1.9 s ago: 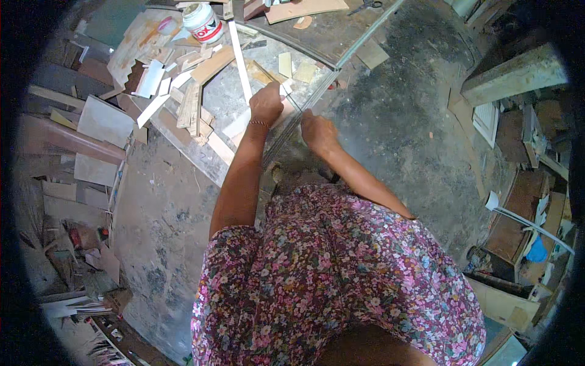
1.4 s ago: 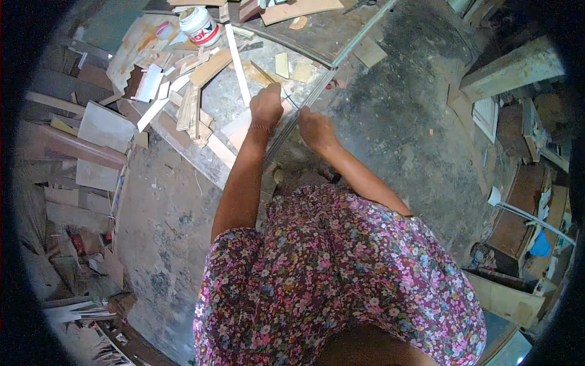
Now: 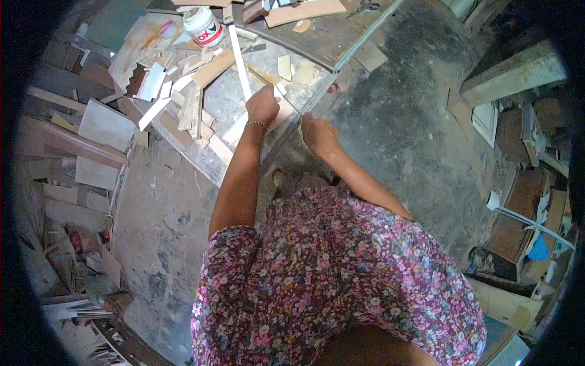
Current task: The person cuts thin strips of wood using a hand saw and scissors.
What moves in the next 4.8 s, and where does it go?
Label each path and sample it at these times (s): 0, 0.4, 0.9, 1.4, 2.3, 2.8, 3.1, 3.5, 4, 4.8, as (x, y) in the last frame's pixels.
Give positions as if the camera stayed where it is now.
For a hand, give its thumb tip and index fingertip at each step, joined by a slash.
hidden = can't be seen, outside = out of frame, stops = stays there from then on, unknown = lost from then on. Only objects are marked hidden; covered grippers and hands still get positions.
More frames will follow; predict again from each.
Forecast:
narrow hand saw with black handle: (284, 97) (282, 95) (289, 97) (266, 77) stops
pale flat wood strip: (238, 127) (238, 129) (233, 129) (256, 102) (313, 62) (301, 61) (258, 77) (240, 83) (254, 91) (353, 26)
left hand: (279, 98)/(275, 95) (278, 98)/(274, 94) (272, 98)/(265, 92) (261, 97)/(259, 86) (317, 79)/(306, 52) (306, 79)/(288, 45) (267, 63)/(239, 43) (228, 58)/(216, 47) (254, 66)/(258, 66) (353, 13)/(349, 17)
right hand: (307, 120)/(309, 120) (305, 119)/(308, 119) (314, 123)/(317, 122) (289, 96)/(295, 93) (322, 65)/(323, 64) (308, 57)/(310, 59) (272, 45)/(271, 47) (236, 48)/(238, 46) (270, 64)/(270, 68) (369, 12)/(367, 10)

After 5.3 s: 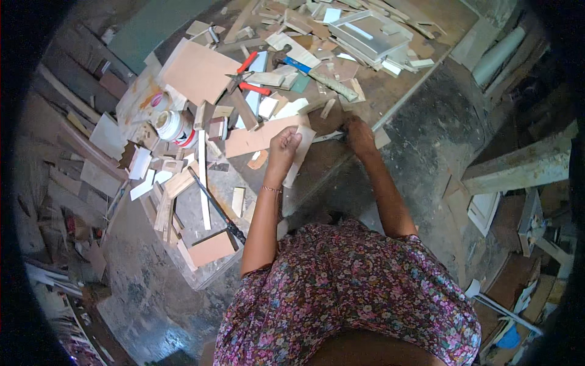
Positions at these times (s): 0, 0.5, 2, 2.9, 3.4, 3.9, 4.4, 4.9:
large black scissors: (335, 135) (334, 148) (212, 173) (205, 163) (206, 157) (199, 174) (195, 165) (191, 169)
pale flat wood strip: (299, 156) (272, 162) (206, 190) (201, 185) (196, 182) (191, 197) (186, 193) (185, 194)
left hand: (298, 137)/(299, 136) (268, 138)/(272, 139) (201, 174)/(208, 167) (198, 169)/(201, 159) (193, 166)/(200, 161) (189, 176)/(195, 168) (185, 172)/(188, 173) (179, 173)/(187, 166)
right hand: (349, 130)/(347, 124) (347, 148)/(348, 146) (249, 191)/(246, 167) (244, 173)/(242, 153) (241, 164)/(241, 149) (233, 181)/(232, 165) (225, 173)/(227, 158) (218, 181)/(223, 158)

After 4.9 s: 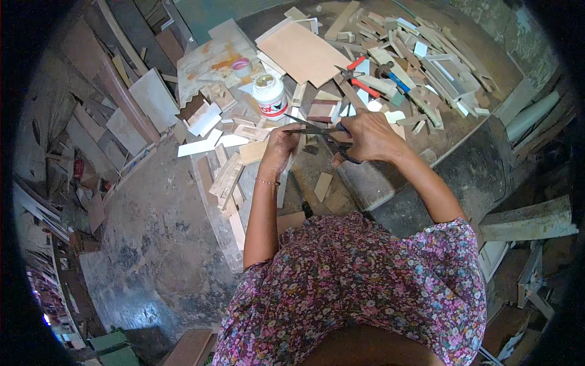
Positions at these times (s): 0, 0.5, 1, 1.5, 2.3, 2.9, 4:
large black scissors: (322, 132) (323, 128) (320, 127) (322, 120) (305, 122) (311, 116) (288, 90)
pale flat wood strip: (292, 156) (295, 155) (293, 153) (296, 151) (294, 146) (289, 141) (288, 140)
left hand: (296, 133)/(304, 129) (299, 136)/(307, 130) (298, 136)/(303, 133) (304, 126)/(304, 130) (275, 114)/(271, 117) (268, 113)/(270, 110) (271, 112)/(271, 109)
right hand: (346, 153)/(358, 134) (348, 147)/(358, 134) (348, 143)/(355, 131) (346, 134)/(352, 125) (318, 145)/(319, 123) (297, 124)/(302, 122) (285, 107)/(294, 110)

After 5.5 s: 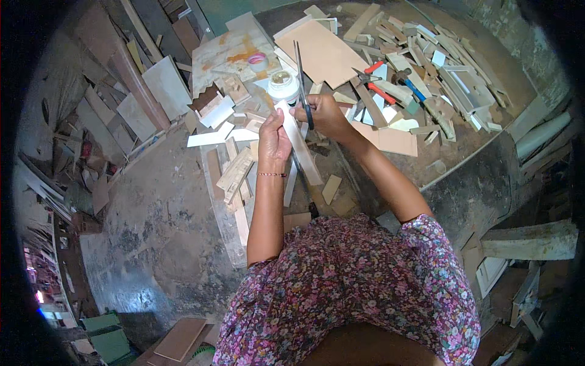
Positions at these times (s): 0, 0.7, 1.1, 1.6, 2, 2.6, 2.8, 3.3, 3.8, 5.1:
large black scissors: (303, 94) (307, 93) (308, 93) (297, 102) (311, 92) (299, 106) (300, 107) (303, 108) (303, 99) (289, 105)
pale flat wood strip: (299, 144) (293, 152) (295, 152) (299, 150) (295, 145) (285, 148) (283, 150) (284, 150) (287, 146) (275, 118)
left hand: (280, 109)/(288, 104) (285, 115)/(292, 112) (290, 117)/(297, 115) (286, 112)/(291, 108) (282, 108)/(290, 105) (274, 113)/(280, 109) (274, 114)/(279, 111) (277, 115)/(284, 114) (278, 112)/(284, 111) (270, 115)/(278, 112)
right hand: (294, 113)/(300, 118) (298, 110)/(297, 105) (303, 109)/(306, 108) (307, 115)/(311, 108) (300, 110)/(305, 111) (313, 129)/(327, 113) (314, 129)/(325, 111) (326, 121)/(330, 111) (306, 123)/(323, 119) (288, 129)/(294, 132)

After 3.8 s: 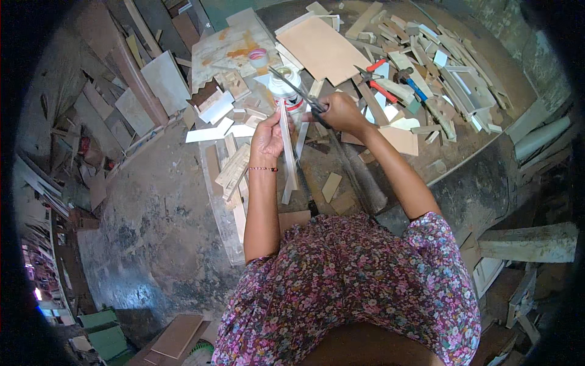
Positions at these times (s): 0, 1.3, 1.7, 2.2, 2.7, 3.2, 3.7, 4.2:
large black scissors: (304, 96) (290, 102) (291, 105) (297, 121) (295, 130) (304, 127) (301, 123) (306, 122)
pale flat wood strip: (288, 144) (275, 114) (272, 117) (264, 112) (267, 117) (269, 116) (275, 115) (277, 114)
left hand: (279, 108)/(285, 108) (270, 111)/(279, 109) (264, 109)/(272, 108) (255, 107)/(262, 105) (260, 108)/(268, 106) (263, 109)/(269, 109) (272, 113)/(277, 111) (275, 116)/(277, 108)
right hand: (308, 121)/(324, 116) (289, 126)/(295, 129) (291, 127)/(294, 129) (297, 148)/(309, 125) (315, 151)/(322, 130) (326, 138)/(329, 127) (329, 135)/(334, 123) (327, 133)/(334, 121)

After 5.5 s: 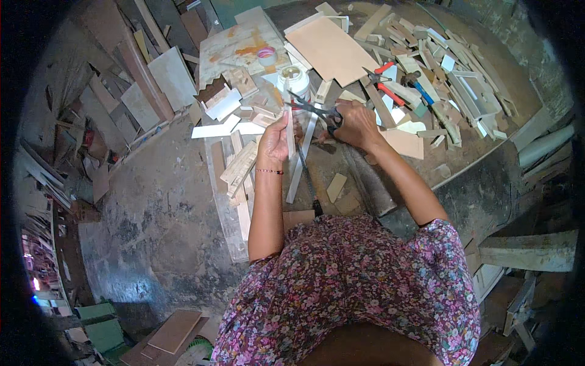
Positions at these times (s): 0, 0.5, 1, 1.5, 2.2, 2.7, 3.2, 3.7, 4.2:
large black scissors: (316, 110) (317, 105) (309, 108) (309, 106) (310, 91) (307, 135) (302, 135) stops
pale flat wood strip: (290, 121) (292, 119) (292, 116) (296, 116) (288, 112) (279, 139) (284, 139) stops
left hand: (285, 112)/(292, 115) (287, 112)/(294, 113) (288, 110)/(296, 108) (289, 108)/(300, 109) (289, 118)/(288, 113) (256, 108)/(266, 116) (260, 110)/(266, 122) (256, 114)/(267, 124) (257, 114)/(268, 125)
right hand: (335, 128)/(341, 117) (325, 125)/(336, 122) (306, 131)/(309, 134) (304, 130)/(305, 133) (302, 110)/(304, 117) (314, 161)/(332, 144) (319, 154)/(330, 147) (321, 152)/(328, 143) (322, 150)/(329, 142)

